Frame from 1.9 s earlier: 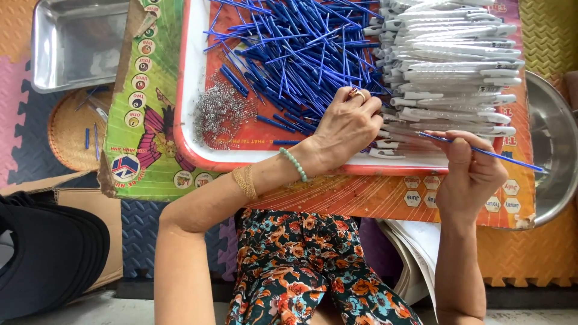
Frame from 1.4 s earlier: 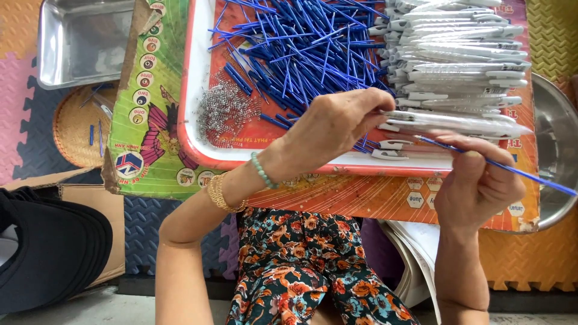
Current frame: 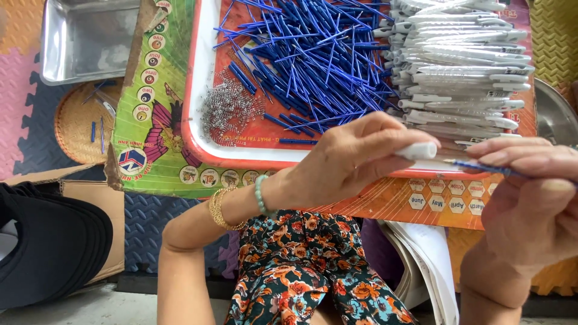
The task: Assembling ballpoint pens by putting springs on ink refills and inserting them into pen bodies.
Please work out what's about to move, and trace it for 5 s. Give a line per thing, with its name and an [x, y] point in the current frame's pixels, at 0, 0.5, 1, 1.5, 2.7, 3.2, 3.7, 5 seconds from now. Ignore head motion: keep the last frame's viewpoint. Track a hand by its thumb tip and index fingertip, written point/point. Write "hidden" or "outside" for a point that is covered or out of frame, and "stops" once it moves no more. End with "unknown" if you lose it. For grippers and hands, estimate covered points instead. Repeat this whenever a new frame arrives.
blue ink refill: [510, 172] [499, 178] [352, 154] hidden hidden hidden hidden hidden
white and clear pen body: [414, 152] [402, 176] [338, 163] [337, 168] [357, 162] [362, 165] [361, 162] [355, 162]
dark blue pen plunger: [298, 142] [298, 142] hidden hidden [404, 142] [404, 152] [402, 147] [395, 146]
left hand: [407, 159]/[432, 139] [388, 184]/[412, 163] [335, 181]/[343, 151] [337, 190]/[341, 156] [352, 178]/[364, 151] [355, 180]/[368, 152] [351, 177]/[364, 150] [348, 174]/[362, 151]
right hand: [561, 176]/[522, 169] [446, 165]/[442, 164] [384, 116]/[369, 111] [314, 157]/[305, 137] [404, 145]/[406, 115] [408, 142]/[406, 142] [410, 135]/[407, 130] [405, 138]/[395, 130]

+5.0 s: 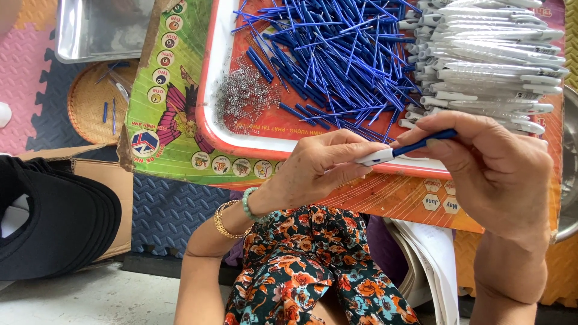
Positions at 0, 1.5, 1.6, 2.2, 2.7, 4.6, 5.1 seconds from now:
white and clear pen body: [374, 158] [393, 163] [396, 162] [407, 162] [403, 160] hidden hidden
dark blue pen plunger: [424, 143] [419, 160] [422, 158] [425, 155] [427, 152] hidden hidden
left hand: [366, 170]/[384, 146] [383, 179]/[397, 153] [385, 177]/[402, 152] [395, 179]/[407, 149] [389, 182]/[405, 148] [292, 117]/[298, 105] [287, 115]/[288, 103]
right hand: [433, 135]/[422, 126] [426, 163]/[413, 151] [425, 157]/[419, 149] [437, 156]/[436, 152] [444, 151]/[429, 143] unknown

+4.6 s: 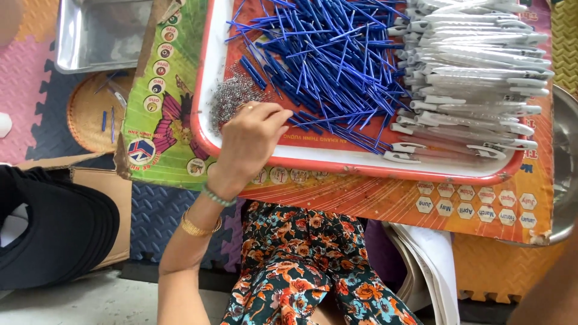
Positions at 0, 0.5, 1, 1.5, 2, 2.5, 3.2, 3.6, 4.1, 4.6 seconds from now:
blue ink refill: hidden hidden [341, 140] [427, 108] [396, 123] [403, 141] [403, 141] [387, 143] [299, 112] [284, 114]
small metal spring: hidden hidden hidden hidden hidden hidden [269, 92] [271, 95] [277, 113] [269, 106]
left hand: [284, 126]/[289, 115] [279, 124]/[280, 113] [261, 105]/[268, 94] [264, 90]/[260, 101] [276, 105]/[273, 97] [250, 86]/[280, 71] [268, 96]/[266, 82] [273, 102]/[269, 85] [272, 105]/[277, 92] [260, 103]/[263, 84]

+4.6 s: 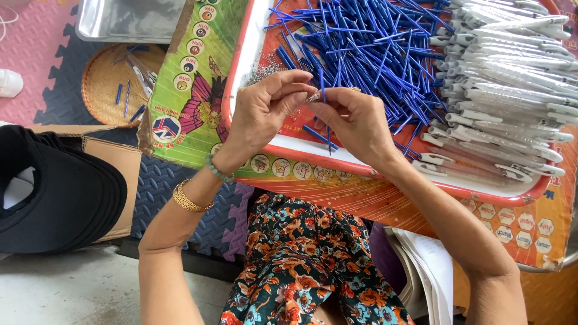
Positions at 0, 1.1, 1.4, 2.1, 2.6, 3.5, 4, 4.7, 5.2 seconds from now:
blue ink refill: [325, 108] [329, 107] [358, 117] [487, 125] [476, 138] [391, 155] [378, 126] [386, 132] [404, 148]
small metal spring: [313, 97] [311, 100] [327, 105] [365, 117] [387, 149] [385, 160] [384, 166] [406, 177] hidden
white and clear pen body: [459, 176] [459, 176] hidden hidden hidden hidden [455, 177] [399, 194] [389, 196]
left hand: [307, 94]/[312, 75] [307, 104]/[310, 99] [305, 84]/[309, 74] [359, 113]/[367, 107] [378, 152]/[391, 144] [384, 163]/[390, 153] [382, 155]/[386, 144] [395, 171]/[402, 153] [404, 183]/[409, 167]
right hand: [318, 108]/[312, 99] [320, 103]/[318, 107] [350, 96]/[346, 96] [481, 111]/[483, 111] [462, 132]/[455, 132] [419, 161]/[427, 137] [436, 191]/[449, 169] [395, 205]/[403, 189] [388, 203]/[390, 189]

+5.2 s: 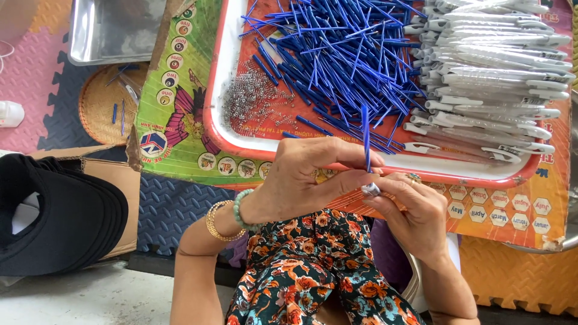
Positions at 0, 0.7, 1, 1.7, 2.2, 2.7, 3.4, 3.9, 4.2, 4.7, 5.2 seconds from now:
white and clear pen body: [372, 190] [383, 191] [357, 183] [304, 185] [318, 178] [355, 172] [362, 178] [369, 179] [372, 178] [374, 177] [383, 179]
dark blue pen plunger: [314, 126] [314, 126] [314, 126] [314, 126] [373, 113] [400, 138] [397, 155] [400, 157] [401, 157] [399, 164] [397, 170]
left hand: [370, 177]/[373, 161] [374, 213]/[390, 179] [355, 196]/[366, 171] [298, 193]/[315, 169] [318, 178]/[333, 160] [347, 180]/[366, 156] [350, 187]/[372, 158] [354, 188]/[376, 164] [356, 187]/[381, 170] [359, 185]/[382, 168] [365, 185]/[387, 182]
right hand: [369, 198]/[370, 183] [382, 202]/[367, 198] [390, 184]/[377, 174] [350, 135]/[333, 121] [360, 130]/[361, 120] [398, 137]/[399, 116] [394, 154]/[390, 145] [385, 166]/[401, 146] [389, 167]/[409, 149] [397, 182]/[388, 160] [401, 168]/[389, 162]

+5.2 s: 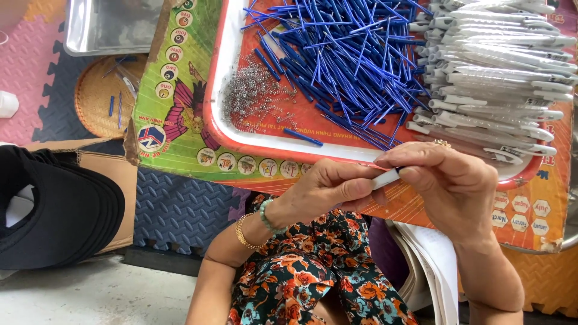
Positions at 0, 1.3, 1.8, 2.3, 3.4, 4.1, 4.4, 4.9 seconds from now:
white and clear pen body: [385, 179] [442, 194] hidden hidden hidden hidden hidden hidden
blue ink refill: hidden hidden hidden hidden hidden [335, 115] [301, 93] [310, 92]
small metal spring: hidden hidden hidden hidden hidden [298, 112] [310, 113] hidden
left hand: [367, 185]/[389, 182] [382, 210]/[397, 206] [293, 162]/[301, 154] [310, 134]/[315, 125] [287, 112]/[290, 117] [298, 117]/[296, 111] [310, 118]/[313, 116] [288, 96]/[291, 76]
right hand: [404, 167]/[392, 161] [472, 190]/[467, 198] unknown

